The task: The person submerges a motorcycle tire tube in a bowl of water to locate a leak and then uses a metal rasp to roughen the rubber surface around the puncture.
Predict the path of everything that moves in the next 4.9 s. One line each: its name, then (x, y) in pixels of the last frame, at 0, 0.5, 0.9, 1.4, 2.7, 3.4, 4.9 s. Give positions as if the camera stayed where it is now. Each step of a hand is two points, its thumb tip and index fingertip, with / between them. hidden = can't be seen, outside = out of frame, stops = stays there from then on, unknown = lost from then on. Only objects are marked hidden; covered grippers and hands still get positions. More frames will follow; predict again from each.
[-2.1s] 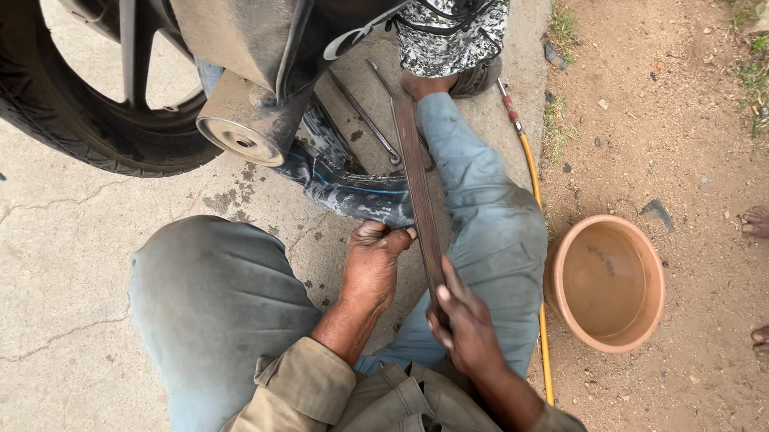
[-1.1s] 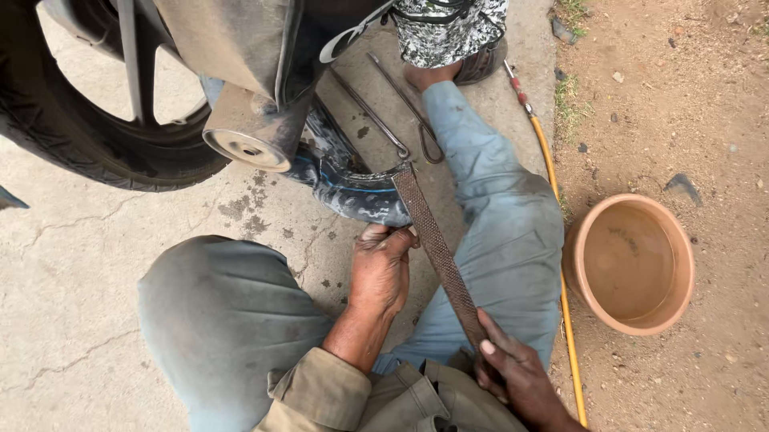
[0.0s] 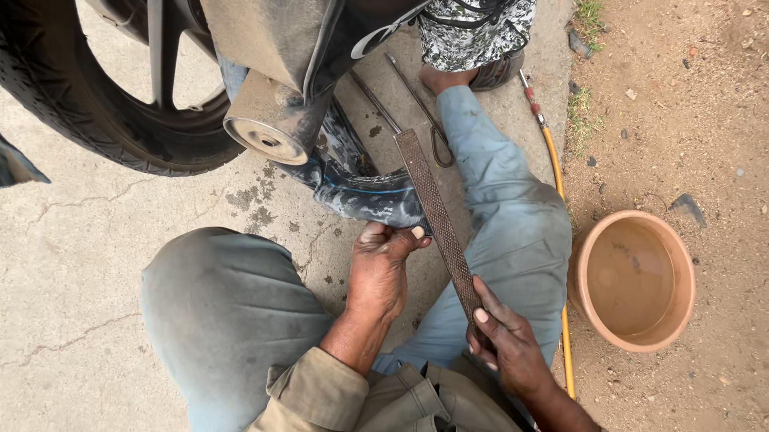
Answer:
long flat metal rasp: (448, 244) (434, 199) (462, 276) (466, 274) (428, 196) (447, 158) (439, 227)
right hand: (483, 312)/(475, 279) (463, 289)/(462, 254) (487, 337)/(484, 304) (490, 340)/(487, 307) (451, 288)/(454, 255) (460, 266)/(462, 231) (461, 307)/(458, 273)

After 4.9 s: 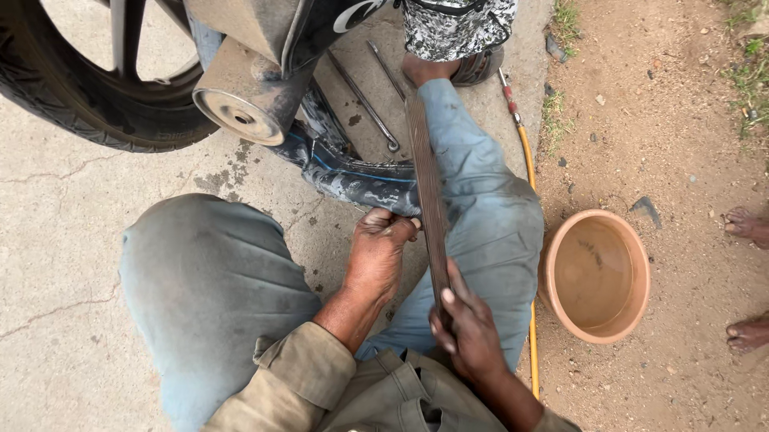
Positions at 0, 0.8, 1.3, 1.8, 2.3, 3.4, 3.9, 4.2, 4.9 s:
long flat metal rasp: (431, 216) (443, 260) (453, 250) (452, 190) (407, 231) (533, 223) (426, 227) (439, 236) (432, 240)
black inner tube with blue stripe: (340, 175) (348, 181) (348, 187) (337, 194) (260, 244) (309, 203) (346, 191) (353, 188) (354, 181)
left hand: (416, 222)/(414, 213) (412, 221)/(409, 203) (415, 227)/(413, 210) (396, 237)/(392, 220) (185, 252)/(223, 230) (351, 247)/(356, 236) (402, 250)/(389, 221) (411, 241)/(404, 211) (407, 241)/(396, 209)
right hand: (452, 295)/(449, 262) (466, 326)/(462, 292) (474, 312)/(470, 280) (455, 257)/(440, 258) (403, 255)/(406, 266) (475, 313)/(467, 313) (455, 300)/(443, 286) (459, 300)/(461, 263) (458, 298)/(458, 265)

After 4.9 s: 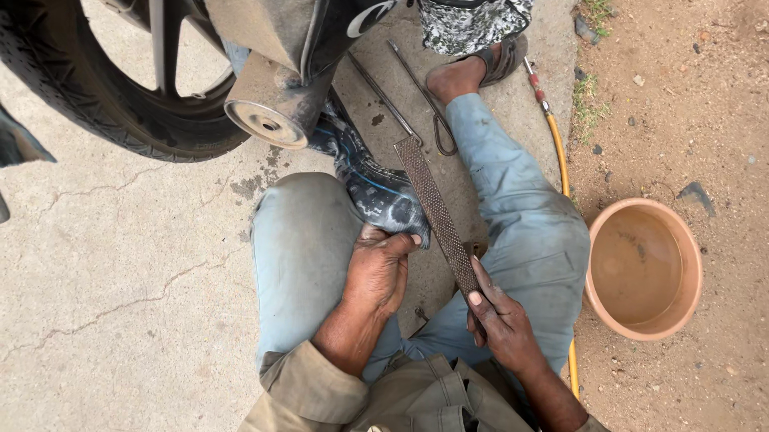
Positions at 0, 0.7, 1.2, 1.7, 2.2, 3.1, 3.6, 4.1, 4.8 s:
long flat metal rasp: (447, 238) (418, 196) (428, 202) (435, 227) (446, 260) (457, 212) (451, 172) (445, 154) (455, 228)
left hand: (419, 240)/(408, 207) (414, 236)/(408, 217) (415, 233)/(410, 212) (419, 234)/(414, 213) (418, 235)/(413, 214) (429, 234)/(424, 214) (428, 235)/(427, 216) (428, 230)/(425, 212) (420, 227)/(417, 212)
right hand: (474, 297)/(474, 262) (445, 273)/(449, 238) (449, 273)/(452, 240) (456, 295)/(460, 261) (464, 315)/(464, 282) (473, 279)/(477, 246) (464, 253)/(471, 221) (456, 244)/(463, 210) (473, 290)/(476, 256)

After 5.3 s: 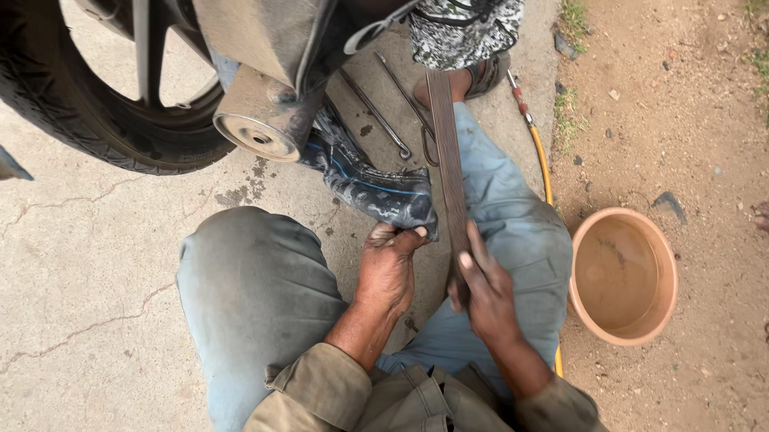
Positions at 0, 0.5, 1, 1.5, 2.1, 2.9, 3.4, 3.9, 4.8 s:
long flat metal rasp: (452, 190) (436, 169) (430, 163) (432, 204) (441, 185) (457, 240) (451, 196) (443, 155) (447, 255)
black inner tube with blue stripe: (358, 186) (354, 187) (352, 187) (349, 185) (354, 187) (354, 185) (351, 187) (351, 187) (341, 186)
right hand: (467, 262)/(471, 230) (453, 252)/(457, 219) (446, 243)/(451, 209) (450, 269)/(452, 238) (450, 255)/(454, 222) (477, 299)/(477, 269) (464, 266)/(469, 234) (455, 244)/(461, 210) (462, 312)/(465, 278)

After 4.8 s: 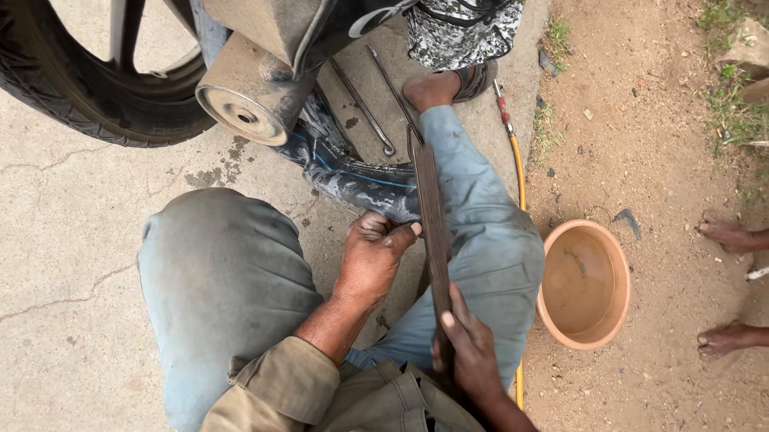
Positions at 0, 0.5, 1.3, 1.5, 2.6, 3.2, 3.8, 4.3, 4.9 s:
long flat metal rasp: (436, 256) (442, 271) (428, 155) (441, 235) (447, 187) (431, 247) (432, 223) (441, 184) (434, 206)
black inner tube with blue stripe: (340, 176) (341, 177) (341, 183) (343, 181) (350, 179) (345, 181) (344, 177) (356, 178) (351, 179)
left hand: (418, 228)/(416, 228) (416, 227)/(415, 224) (416, 233)/(416, 228) (415, 232)/(412, 225) (409, 230)/(404, 217) (397, 225)/(390, 202) (399, 220)/(393, 203) (409, 226)/(405, 209) (411, 225)/(408, 208)
right hand: (448, 312)/(451, 279) (453, 321)/(454, 287) (439, 245)/(443, 213) (459, 297)/(461, 264) (451, 245)/(454, 213) (455, 305)/(451, 274) (449, 287)/(450, 255) (449, 262)/(453, 231) (446, 277)/(451, 242)

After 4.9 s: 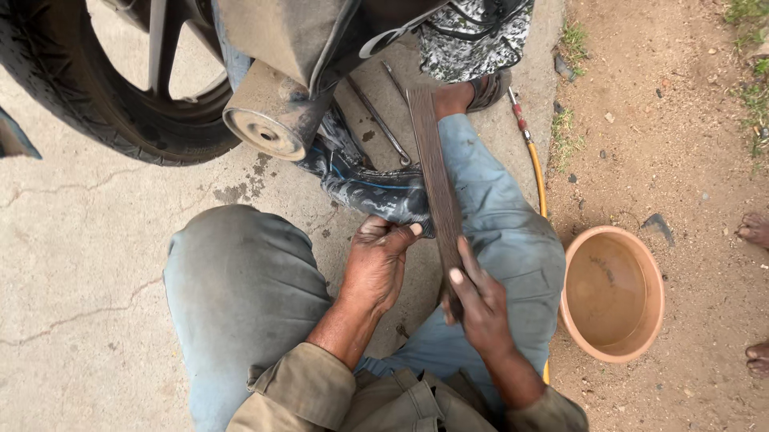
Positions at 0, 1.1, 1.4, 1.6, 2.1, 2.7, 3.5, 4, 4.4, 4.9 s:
long flat metal rasp: (440, 206) (441, 213) (425, 240) (430, 179) (409, 186) (431, 251) (415, 248) (430, 279) (436, 225) (424, 245)
black inner tube with blue stripe: (354, 186) (337, 188) (335, 192) (341, 191) (331, 197) (333, 197) (322, 198) (327, 194) (325, 203) (325, 211)
left hand: (416, 227)/(412, 210) (408, 229)/(404, 213) (406, 232)/(403, 217) (406, 235)/(403, 221) (399, 237)/(395, 225) (387, 242)/(377, 217) (390, 242)/(386, 223) (389, 244)/(387, 226) (369, 254)/(364, 235) (363, 271)/(352, 244)
right hand: (456, 277)/(460, 242) (458, 278)/(458, 244) (443, 297)/(443, 266) (445, 261)/(450, 227) (431, 258)/(433, 225) (464, 307)/(458, 276) (444, 308)/(441, 274) (457, 322)/(452, 289) (445, 267)/(446, 243) (427, 273)/(419, 271)

